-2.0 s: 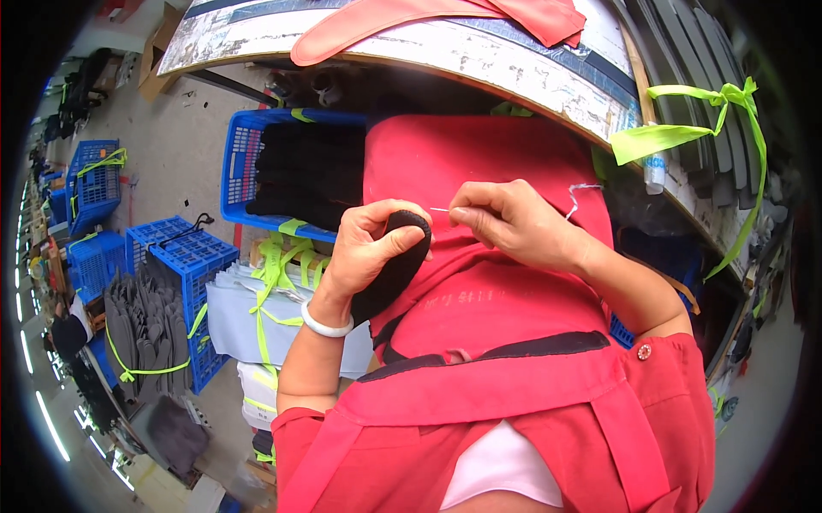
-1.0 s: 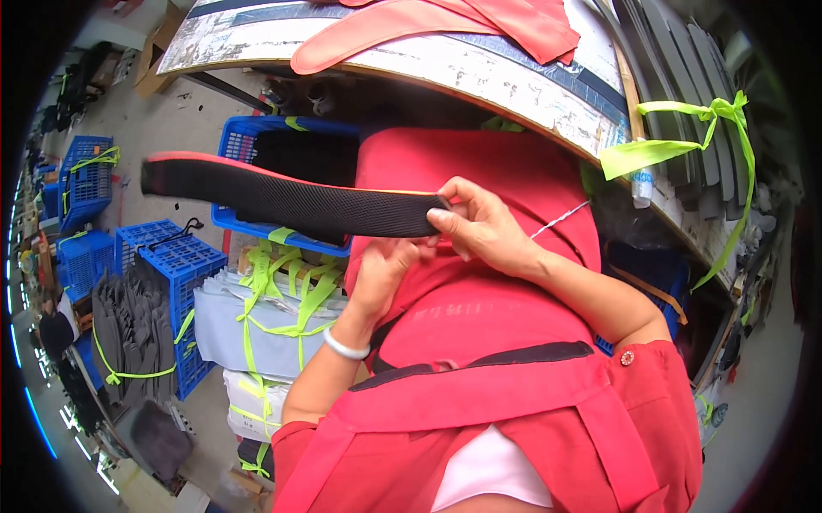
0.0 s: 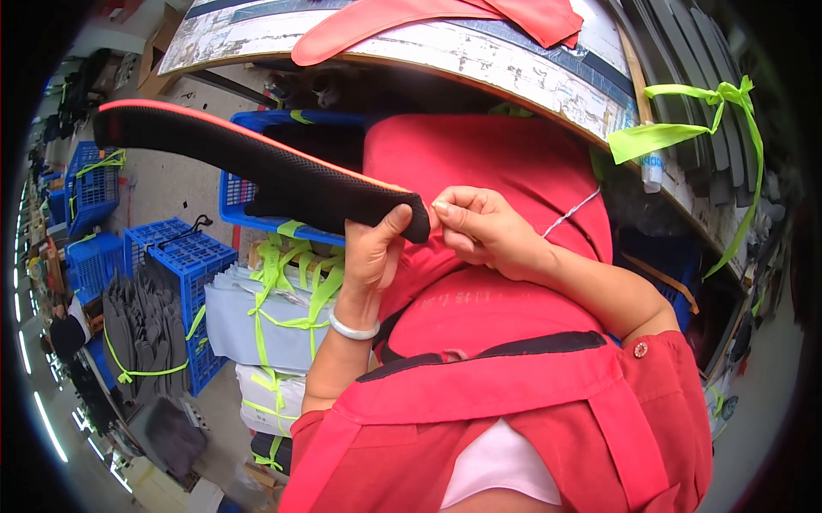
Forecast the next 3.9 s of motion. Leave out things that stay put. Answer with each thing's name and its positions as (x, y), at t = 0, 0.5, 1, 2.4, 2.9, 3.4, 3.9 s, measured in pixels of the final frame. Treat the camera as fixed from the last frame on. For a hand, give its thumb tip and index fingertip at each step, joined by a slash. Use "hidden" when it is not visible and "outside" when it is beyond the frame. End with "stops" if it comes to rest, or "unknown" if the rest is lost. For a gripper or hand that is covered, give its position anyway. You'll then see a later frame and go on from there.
black mesh padded strap with red backing: (263, 164) (261, 162) (260, 172) (271, 151) (299, 109) (310, 162) (321, 168)
yellow-handled awl: (455, 214) (452, 213) (450, 214) (470, 157) (612, 86) stops
left hand: (405, 210)/(404, 201) (402, 220)/(394, 196) (408, 215)/(398, 194) (396, 216)/(393, 202) (437, 209)/(414, 168) (379, 178)/(377, 169) (370, 167)/(369, 162)
right hand: (445, 206)/(441, 227) (444, 218)/(446, 218) (446, 203)/(440, 227) (467, 160)/(464, 152) (419, 194)/(419, 187) (430, 145)/(434, 177) (432, 222)/(438, 215)

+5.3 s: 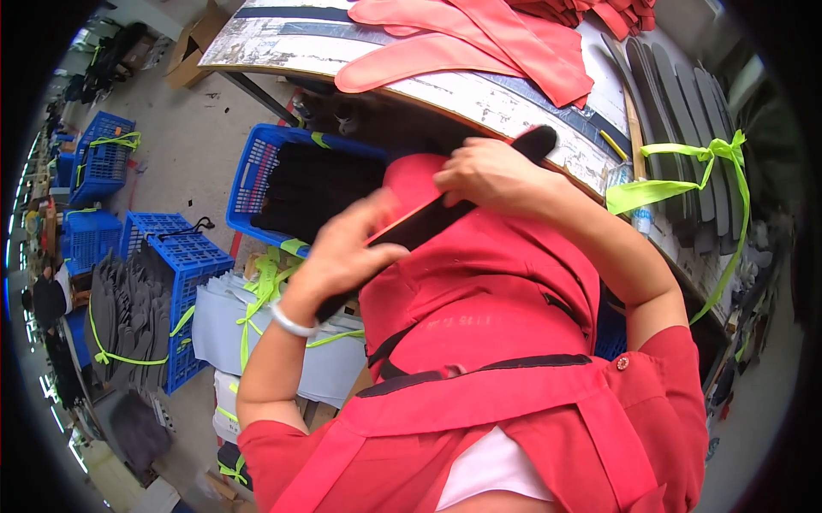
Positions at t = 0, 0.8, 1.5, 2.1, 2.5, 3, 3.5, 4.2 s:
black mesh padded strap with red backing: (430, 221) (314, 179) (312, 183) (319, 186) (350, 189) (365, 212) (370, 209) (375, 217)
left hand: (400, 245)/(394, 212) (405, 227)/(407, 218) (353, 188)/(371, 183) (345, 177)/(361, 169) (322, 179)/(342, 173) (271, 201)/(282, 195) (286, 201)/(300, 194) (269, 208)/(287, 199)
right hand: (458, 201)/(461, 189) (408, 232)/(410, 231) (423, 185)/(427, 176) (429, 193)/(422, 191) (442, 192)/(436, 188) (442, 215)/(439, 205) (459, 222)/(457, 222) (456, 225)/(447, 225)

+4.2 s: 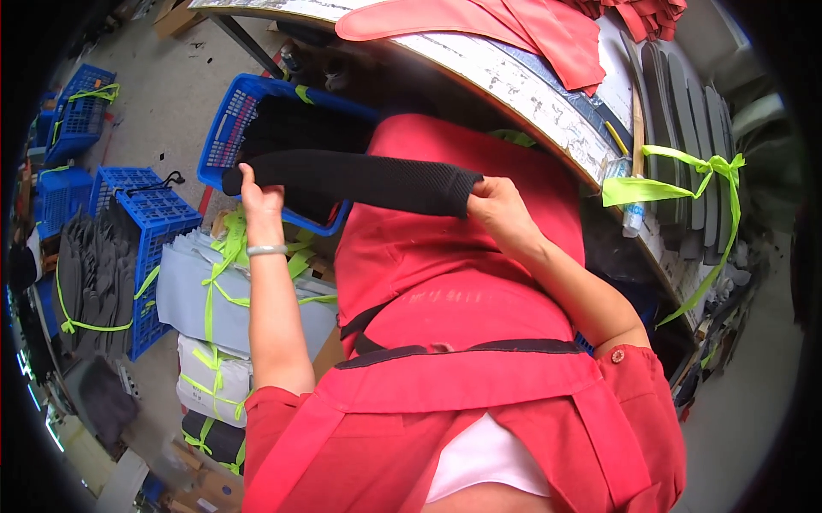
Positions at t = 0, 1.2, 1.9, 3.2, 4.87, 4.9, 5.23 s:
black mesh padded strap with red backing: (356, 177) (327, 116) (280, 62) (488, 205) (368, 84) (367, 87) (349, 189)
left hand: (240, 161)/(261, 153) (410, 192)/(413, 196) outside (383, 134)/(379, 120) (402, 142)/(405, 139) (400, 140)/(404, 136) (252, 128)/(264, 131)
right hand: (447, 194)/(437, 192) (422, 177)/(422, 180) (377, 55)/(386, 18) (419, 133)/(426, 138) (419, 159)/(418, 159) (418, 163)/(418, 162) (421, 226)/(423, 231)

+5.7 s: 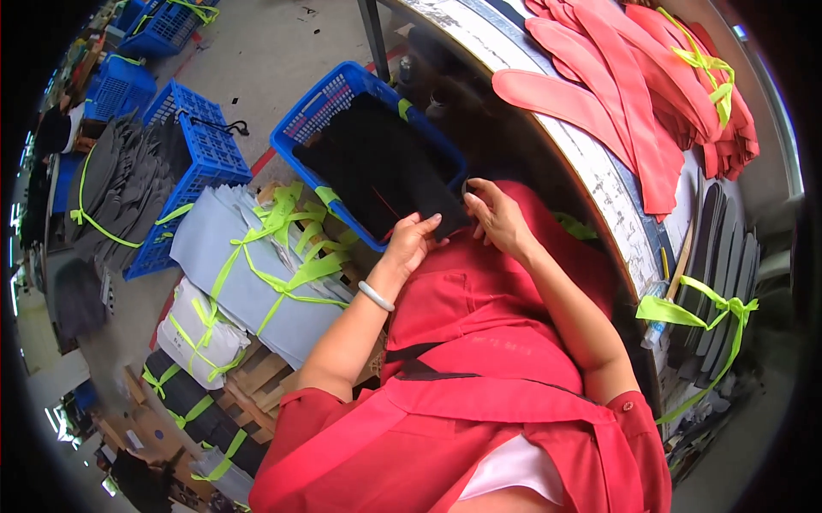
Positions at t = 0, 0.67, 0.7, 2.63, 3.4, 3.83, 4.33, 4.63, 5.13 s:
black mesh padded strap with red backing: (401, 169) (410, 140) stops
red and black fabric strap sleeve: (629, 87) (629, 87) (629, 87) (550, 228) (560, 223) (563, 265) (559, 252) (549, 227) (546, 228)
gray foam insert strip: hidden hidden hidden (707, 245) (710, 156) (643, 259) (626, 293) (620, 309) (619, 315)
left hand: (438, 216)/(440, 210) (421, 178)/(421, 184) (425, 185)/(426, 189) (549, 113)/(558, 116) (555, 111)/(568, 117) (555, 125)/(566, 129) (551, 145)/(568, 149) (536, 153)/(560, 165) (537, 163)/(565, 177)
right hand: (470, 198)/(470, 195) (483, 222)/(474, 219) (485, 222)/(476, 219) (648, 279)/(647, 272) (689, 149)/(694, 147) (570, 210)/(586, 187) (577, 193)/(579, 192) (563, 195)/(572, 194) (562, 197)/(570, 196)

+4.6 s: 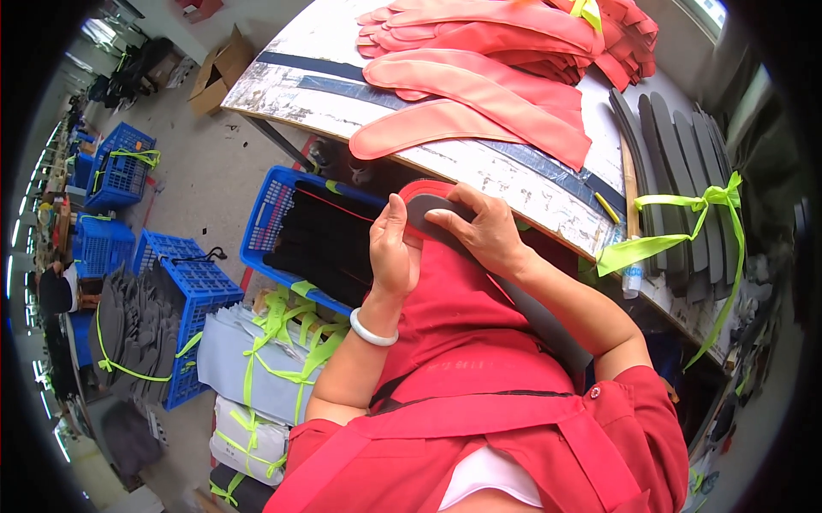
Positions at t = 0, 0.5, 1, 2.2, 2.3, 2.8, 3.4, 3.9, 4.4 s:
red and black fabric strap sleeve: (465, 241) (463, 244) (512, 251) (502, 263) (500, 265) (504, 258) (428, 215) (354, 211) (396, 224)
gray foam insert strip: (520, 295) (517, 303) (512, 307) (499, 309) (497, 313) (536, 296) (505, 304) (516, 335) (488, 307)
left hand: (384, 199)/(415, 193) (383, 209)/(421, 202) (388, 222)/(421, 213) (418, 265)/(427, 258) (418, 266)/(428, 259) (420, 278)/(422, 286) (444, 256)/(446, 257) (394, 200)/(427, 176) (420, 211)/(433, 206)
right hand: (433, 217)/(448, 208) (427, 221)/(444, 212) (424, 232)/(432, 223) (419, 278)/(435, 273) (418, 279)/(433, 275) (458, 245)/(459, 246) (442, 235)/(448, 224) (422, 219)/(433, 156) (430, 225)/(418, 184)

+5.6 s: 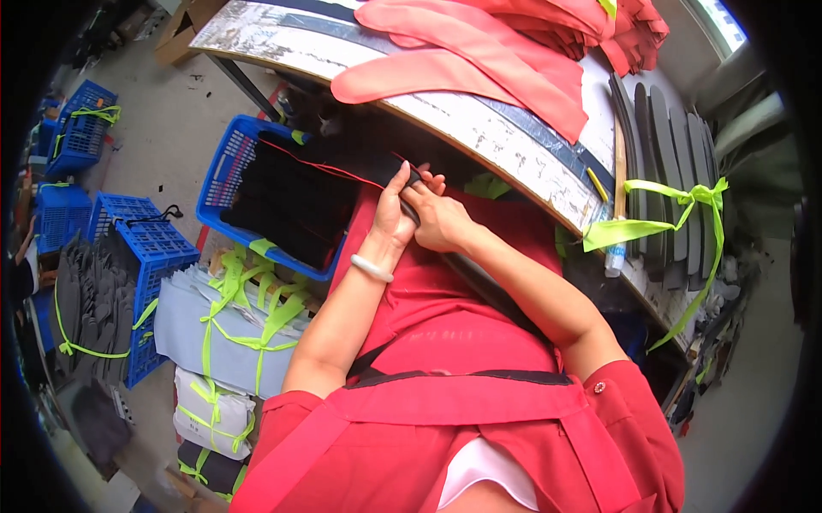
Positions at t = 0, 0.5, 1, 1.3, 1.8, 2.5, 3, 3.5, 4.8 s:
gray foam insert strip: (475, 276) (471, 288) (473, 274) (469, 271) (431, 244) (427, 240) (470, 273) (425, 234) (427, 238)
right hand: (423, 225)/(404, 196) (424, 240)/(409, 211) (420, 230)/(410, 214) (422, 230)/(405, 201) (430, 247)/(415, 214) (431, 242)/(411, 205) (422, 231)/(405, 205) (430, 236)/(412, 210) (436, 245)/(417, 213)

